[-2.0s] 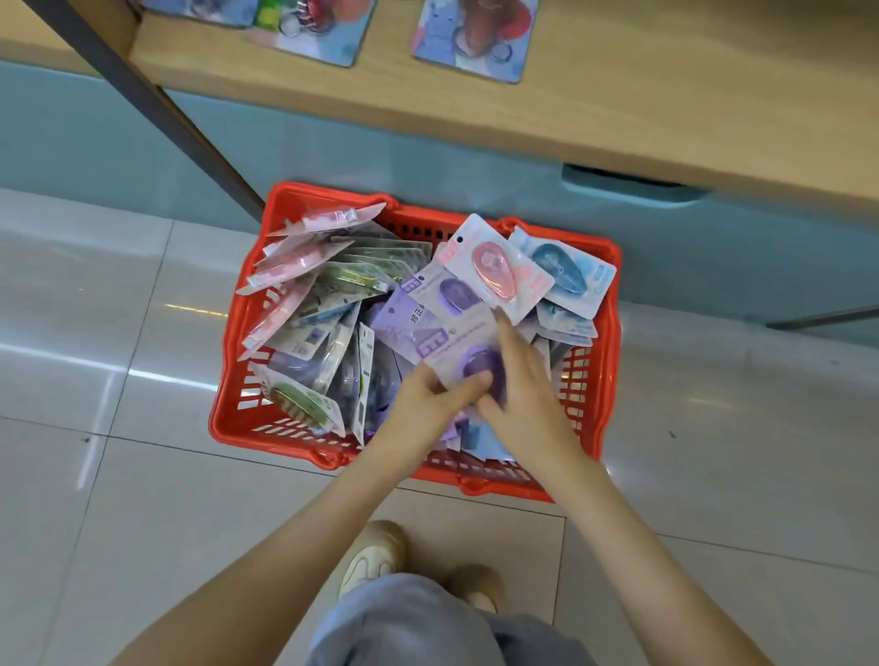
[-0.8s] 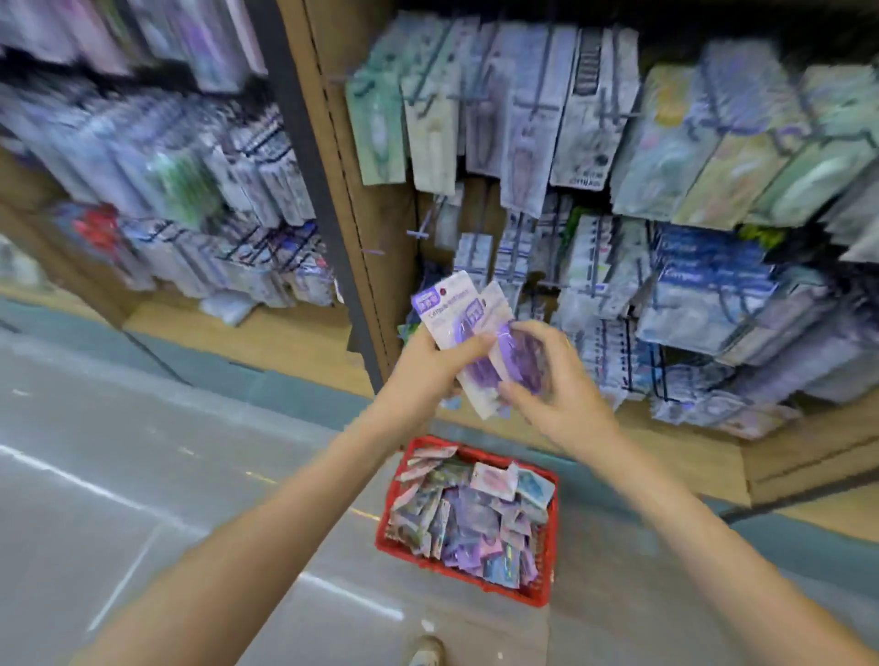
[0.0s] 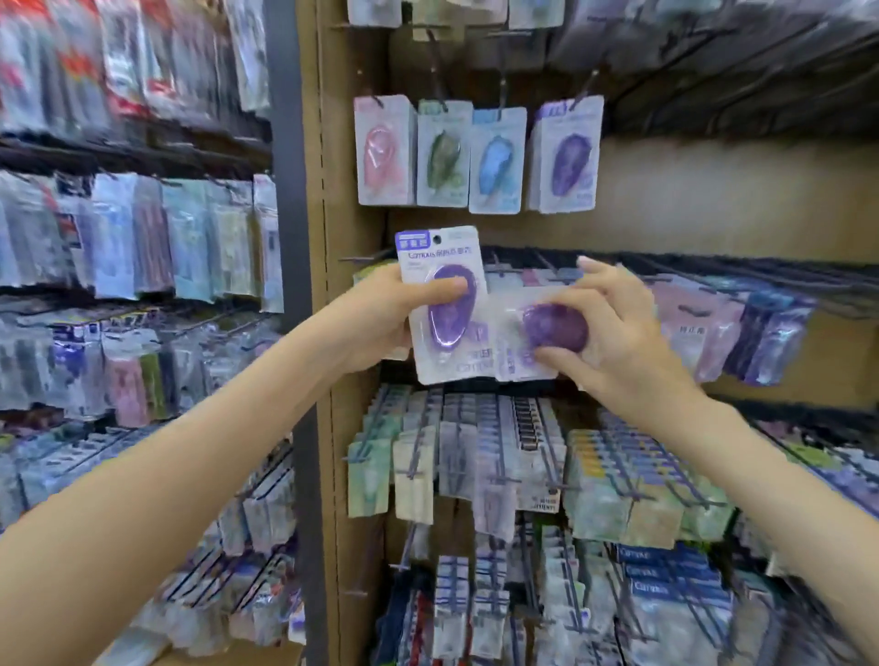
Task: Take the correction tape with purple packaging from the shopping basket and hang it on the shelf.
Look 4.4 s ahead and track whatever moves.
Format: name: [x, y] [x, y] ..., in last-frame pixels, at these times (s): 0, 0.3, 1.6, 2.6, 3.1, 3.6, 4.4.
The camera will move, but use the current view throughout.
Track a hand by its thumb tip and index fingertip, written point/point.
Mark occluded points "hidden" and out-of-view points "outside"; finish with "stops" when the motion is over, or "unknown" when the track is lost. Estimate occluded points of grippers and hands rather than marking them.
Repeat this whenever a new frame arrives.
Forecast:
purple correction tape pack: [544, 331] [544, 217] [604, 133] [580, 125] [580, 125] hidden hidden
purple correction tape pack: [446, 305] [466, 223] [480, 164] [528, 172] [598, 123] [585, 148] [565, 156]
left hand: [464, 287]/[473, 282] [485, 210]/[489, 200] [497, 139]/[492, 129] [559, 168]/[565, 133] [517, 155]/[511, 119] [449, 182]/[447, 126] [480, 299]/[468, 248]
right hand: [537, 344]/[550, 294] [523, 225]/[547, 167] [594, 104]/[625, 56] [527, 148]/[533, 96] [580, 108]/[612, 36] [570, 121]/[598, 70] [531, 290]/[549, 234]

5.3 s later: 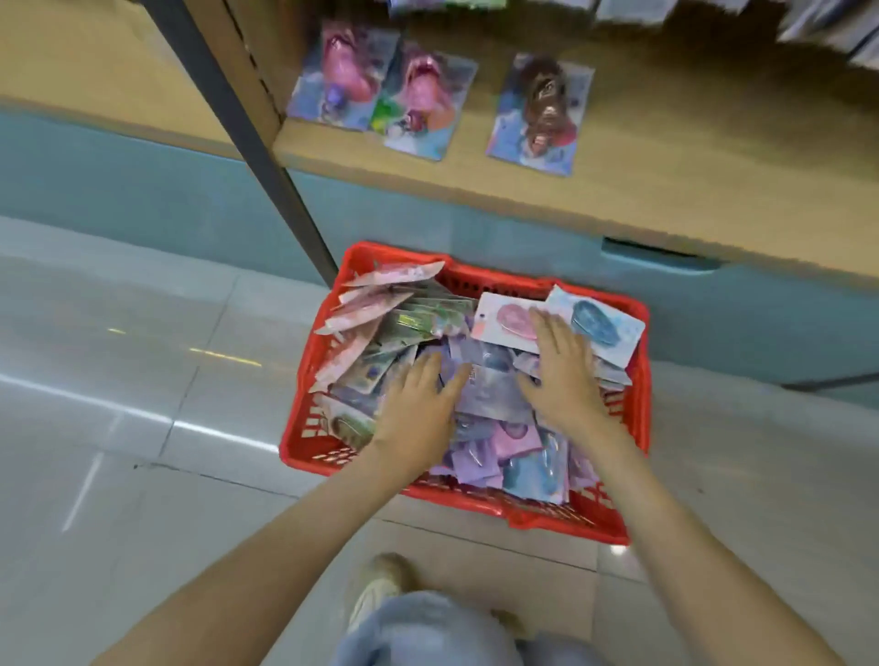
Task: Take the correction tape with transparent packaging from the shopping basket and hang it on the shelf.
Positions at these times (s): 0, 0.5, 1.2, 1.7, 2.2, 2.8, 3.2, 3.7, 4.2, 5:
pink correction tape pack: [511, 321] [503, 349] [371, 358] hidden hidden hidden hidden hidden hidden hidden
clear correction tape on lavender card: [492, 389] [494, 370] [501, 312] hidden hidden hidden hidden hidden hidden hidden
left hand: [438, 449]/[451, 388] [503, 367]/[484, 348] [400, 319]/[382, 310] unknown
right hand: [520, 373]/[536, 309] [478, 377]/[509, 330] [441, 412]/[523, 252] unknown

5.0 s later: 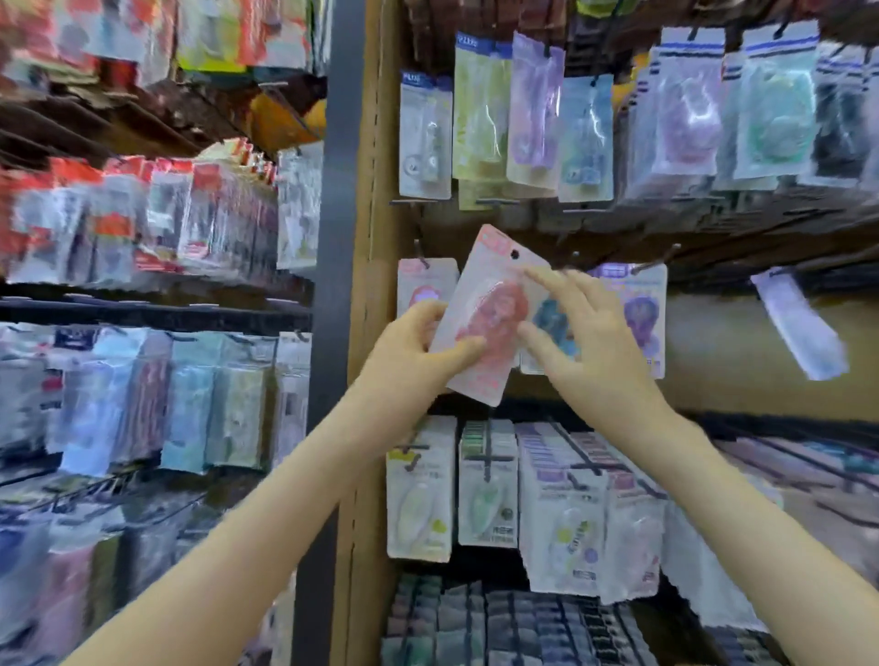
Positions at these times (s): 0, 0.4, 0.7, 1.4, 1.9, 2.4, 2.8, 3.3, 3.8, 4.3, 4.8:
pink correction tape pack: [488, 316] [450, 304] [434, 295] [438, 306] [425, 310] hidden hidden hidden hidden hidden hidden
left hand: [488, 340]/[484, 320] [401, 342]/[396, 300] [370, 329]/[369, 281] [350, 321]/[345, 265] [351, 349]/[353, 295] outside unknown
right hand: [518, 319]/[518, 264] [420, 298]/[443, 222] [399, 286]/[427, 225] [404, 298]/[428, 254] [417, 330]/[429, 261] outside unknown

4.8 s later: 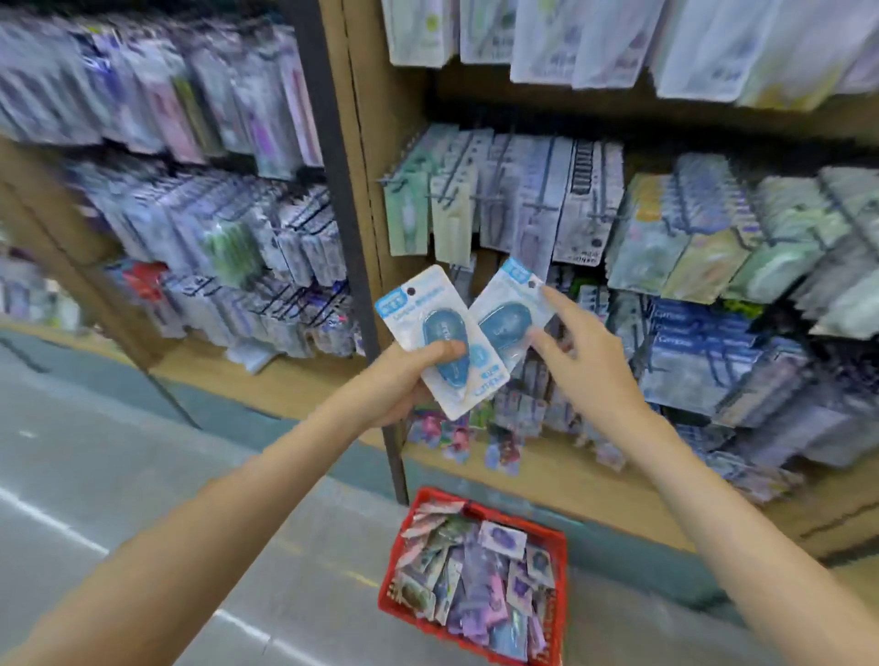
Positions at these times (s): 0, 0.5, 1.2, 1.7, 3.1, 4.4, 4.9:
blue correction tape pack: [442, 342] [485, 136] outside outside outside outside hidden
blue correction tape pack: [510, 320] [578, 47] outside outside outside hidden hidden
left hand: [472, 361]/[474, 333] [512, 116]/[533, 82] outside outside outside outside [517, 378]/[520, 353]
right hand: [527, 325]/[537, 277] [549, 25]/outside outside outside outside outside [547, 377]/[559, 346]

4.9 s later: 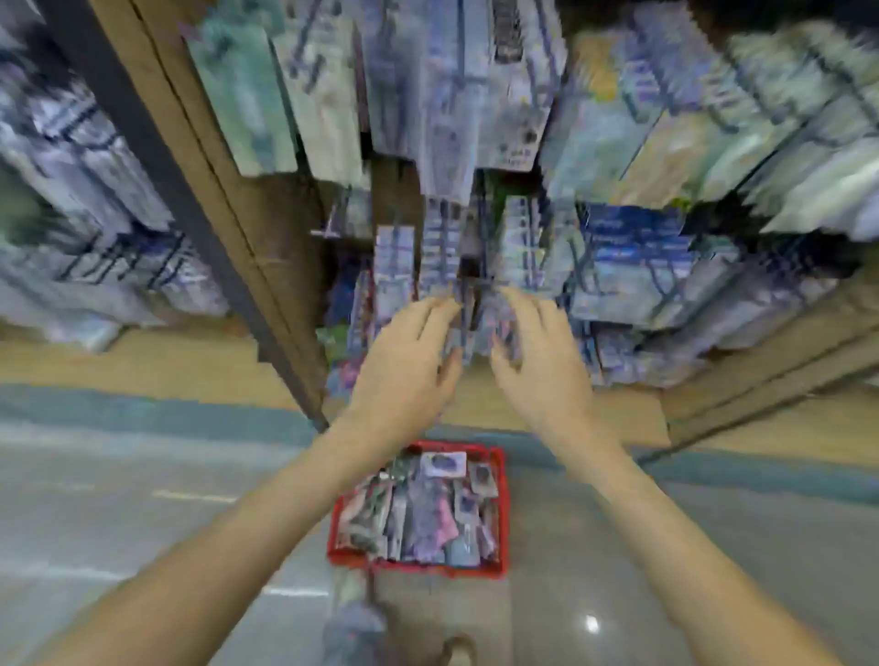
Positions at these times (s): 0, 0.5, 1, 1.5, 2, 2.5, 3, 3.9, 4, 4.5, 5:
clear correction tape on lavender card: hidden hidden hidden [440, 494] [453, 495] [458, 448] [522, 338] hidden hidden hidden hidden
clear correction tape on lavender card: hidden hidden hidden [423, 496] [434, 506] [432, 439] [463, 325] hidden hidden hidden hidden
clear correction tape on lavender card: hidden hidden hidden hidden hidden [441, 491] [480, 414] hidden hidden hidden hidden
left hand: [455, 345]/[454, 307] [409, 545]/[409, 511] [405, 508]/[402, 498] [424, 526]/[430, 533] [442, 520]/[436, 517] [435, 467]/[427, 445] [483, 361]/[453, 340] unknown
right hand: [493, 335]/[502, 289] [452, 543]/[462, 506] [423, 537]/[421, 497] [435, 541]/[428, 507] [440, 564]/[440, 525] [460, 449]/[478, 419] [505, 334]/[523, 293] unknown

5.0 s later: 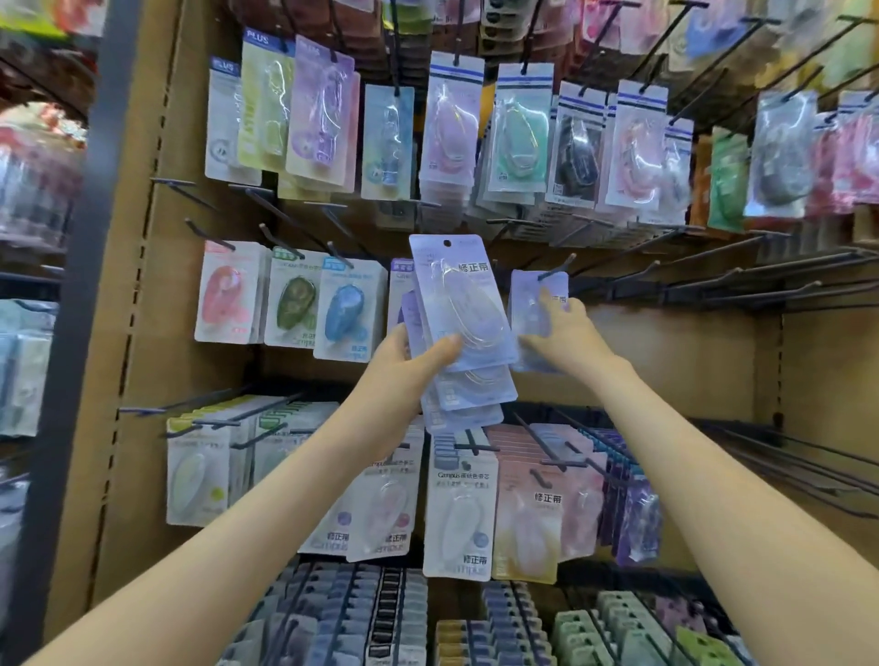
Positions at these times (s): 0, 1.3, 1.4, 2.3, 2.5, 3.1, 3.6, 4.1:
clear correction tape on lavender card: [463, 302] [594, 315] [578, 319] [572, 304] [577, 304] [541, 310] [534, 313] [524, 316]
clear correction tape on lavender card: [475, 387] [497, 346] [491, 337] [474, 326] [471, 328] [494, 330] [563, 339] [569, 320]
clear correction tape on lavender card: [461, 417] [486, 429] [482, 420] [471, 403] [467, 406] [483, 408] [512, 362] [490, 348]
left hand: [460, 335]/[454, 317] [477, 335]/[485, 319] [469, 327]/[473, 308] [448, 316]/[452, 300] [444, 319]/[448, 301] [467, 321]/[469, 304] [517, 324]/[526, 318] [479, 313]/[487, 308]
right hand: [521, 331]/[541, 287] [569, 330]/[606, 268] [558, 329]/[585, 269] [554, 313]/[579, 255] [562, 312]/[585, 260] [529, 330]/[548, 295] [545, 325]/[561, 269] [553, 316]/[573, 255]

